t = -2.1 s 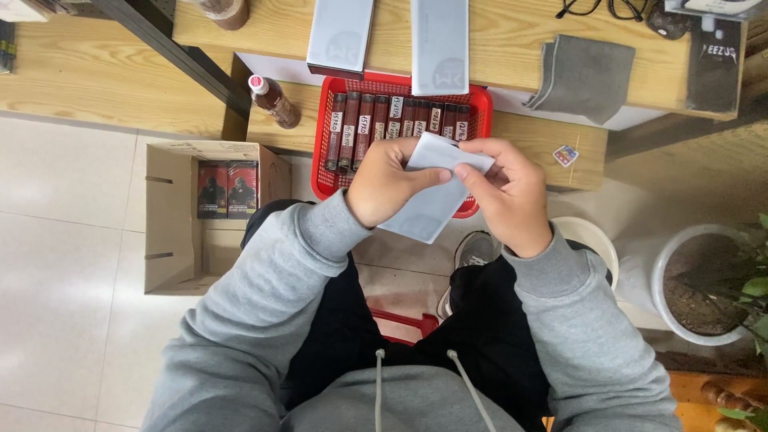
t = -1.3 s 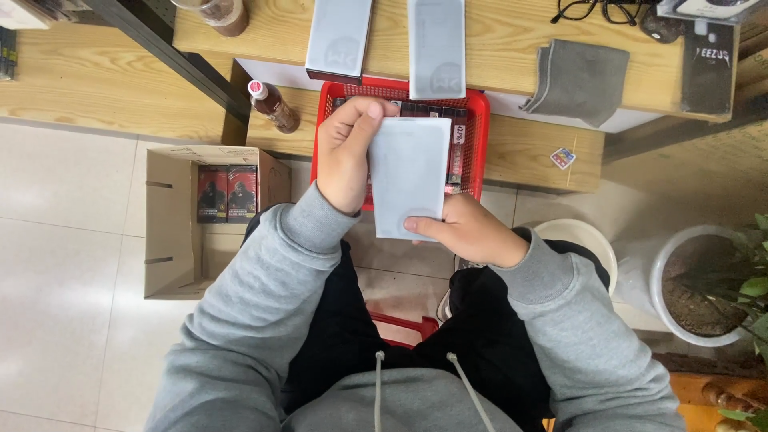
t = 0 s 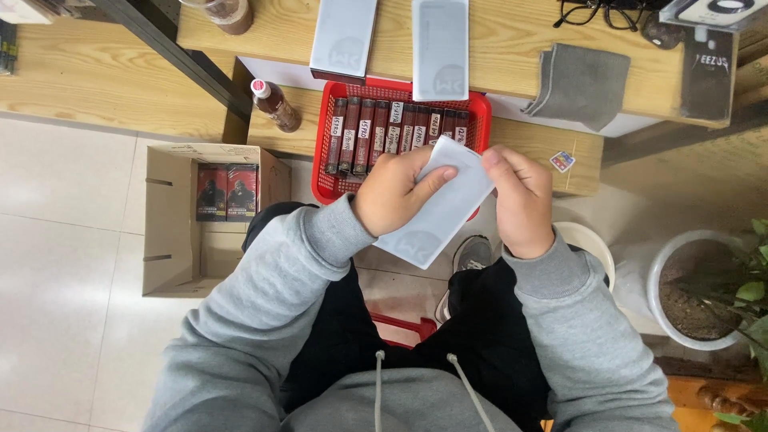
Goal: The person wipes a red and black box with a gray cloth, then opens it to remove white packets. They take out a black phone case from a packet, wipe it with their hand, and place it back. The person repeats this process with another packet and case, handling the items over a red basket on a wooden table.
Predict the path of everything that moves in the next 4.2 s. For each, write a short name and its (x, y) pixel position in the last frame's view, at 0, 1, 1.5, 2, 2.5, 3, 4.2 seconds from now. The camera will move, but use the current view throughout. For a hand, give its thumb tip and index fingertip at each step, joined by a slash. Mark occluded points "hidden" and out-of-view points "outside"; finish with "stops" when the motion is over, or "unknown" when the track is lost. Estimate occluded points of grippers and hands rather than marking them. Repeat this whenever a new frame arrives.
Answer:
white packet: (434, 204) (448, 143) (473, 123) (485, 154) (349, 15) (345, 5) (350, 12)
white packet: (440, 48) (440, 48) (440, 48) (440, 48) (440, 48) (454, 40) (465, 84)
left hand: (454, 165)/(443, 173) (434, 136)/(429, 142) (453, 175)/(455, 168) (449, 194)/(454, 189) (335, 37)/(321, 14) (327, 38)/(326, 15) (376, 58)/(337, 31)
right hand: (491, 152)/(483, 181) (417, 187)/(413, 211) (472, 154)/(462, 176) (543, 118)/(530, 129) (487, 89)/(482, 96) (457, 82)/(467, 98) (484, 99)/(484, 109)

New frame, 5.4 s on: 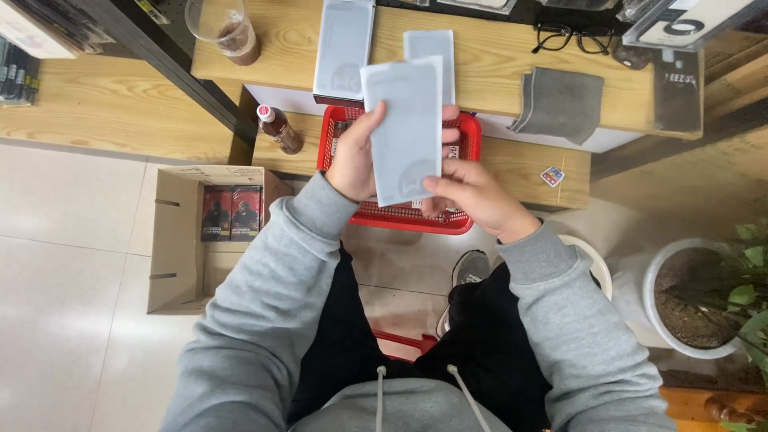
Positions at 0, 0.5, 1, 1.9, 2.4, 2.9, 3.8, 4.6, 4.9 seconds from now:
white packet: (404, 130) (425, 157) (426, 148) (461, 234) (456, 241) (432, 222) (415, 194) (370, 151) (379, 160)
black phone cover with winged logo: hidden (436, 100) (434, 118) (480, 190) (557, 143) (446, 220) (420, 204) (376, 159) (386, 167)
left hand: (384, 95)/(440, 97) (401, 141)/(444, 143) (400, 128)/(440, 140) (453, 220)/(502, 234) (458, 231)/(501, 243) (429, 174)/(474, 192) (388, 146)/(432, 144) (323, 110)/(403, 122) (346, 118)/(421, 133)
right hand: (424, 179)/(423, 189) (414, 208)/(414, 211) (417, 189)/(418, 184) (546, 148)/(482, 124) (650, 96)/(601, 85) (509, 139)/(460, 146) (456, 188)/(442, 129) (386, 295)/(354, 244) (392, 281)/(362, 231)

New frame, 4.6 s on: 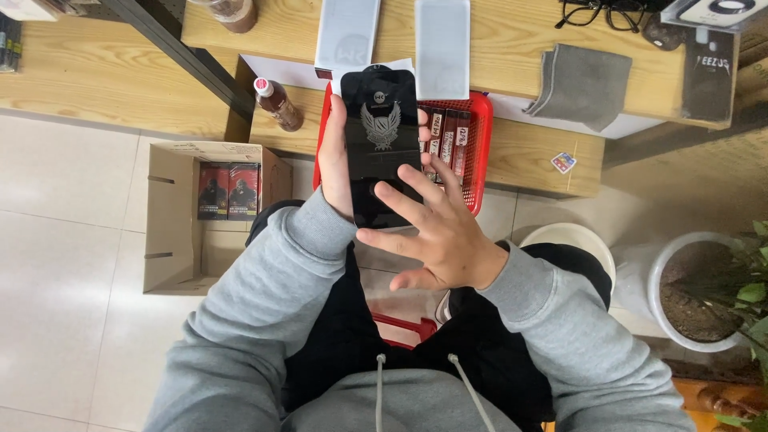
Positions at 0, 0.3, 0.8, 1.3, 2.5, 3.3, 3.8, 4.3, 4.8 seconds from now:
white packet: (379, 144) (392, 156) (417, 184) (419, 189) (419, 187) (412, 170) (416, 190) (417, 179) (408, 170)
black phone cover with winged logo: (383, 146) (394, 155) (421, 186) (424, 193) (422, 189) (412, 170) (421, 192) (418, 179) (409, 167)
left hand: (324, 90)/(414, 105) (350, 100)/(434, 119) (373, 119)/(421, 118) (404, 138)/(462, 156) (405, 137)/(459, 153) (377, 115)/(444, 124) (407, 140)/(436, 128) (399, 128)/(448, 137) (374, 114)/(445, 134)
right hand: (390, 295)/(356, 239) (397, 280)/(365, 225) (444, 211)/(422, 148) (477, 181)/(480, 108) (467, 185)/(454, 120) (396, 259)/(368, 209) (448, 210)/(428, 149) (441, 215)/(436, 146) (383, 264)/(356, 217)

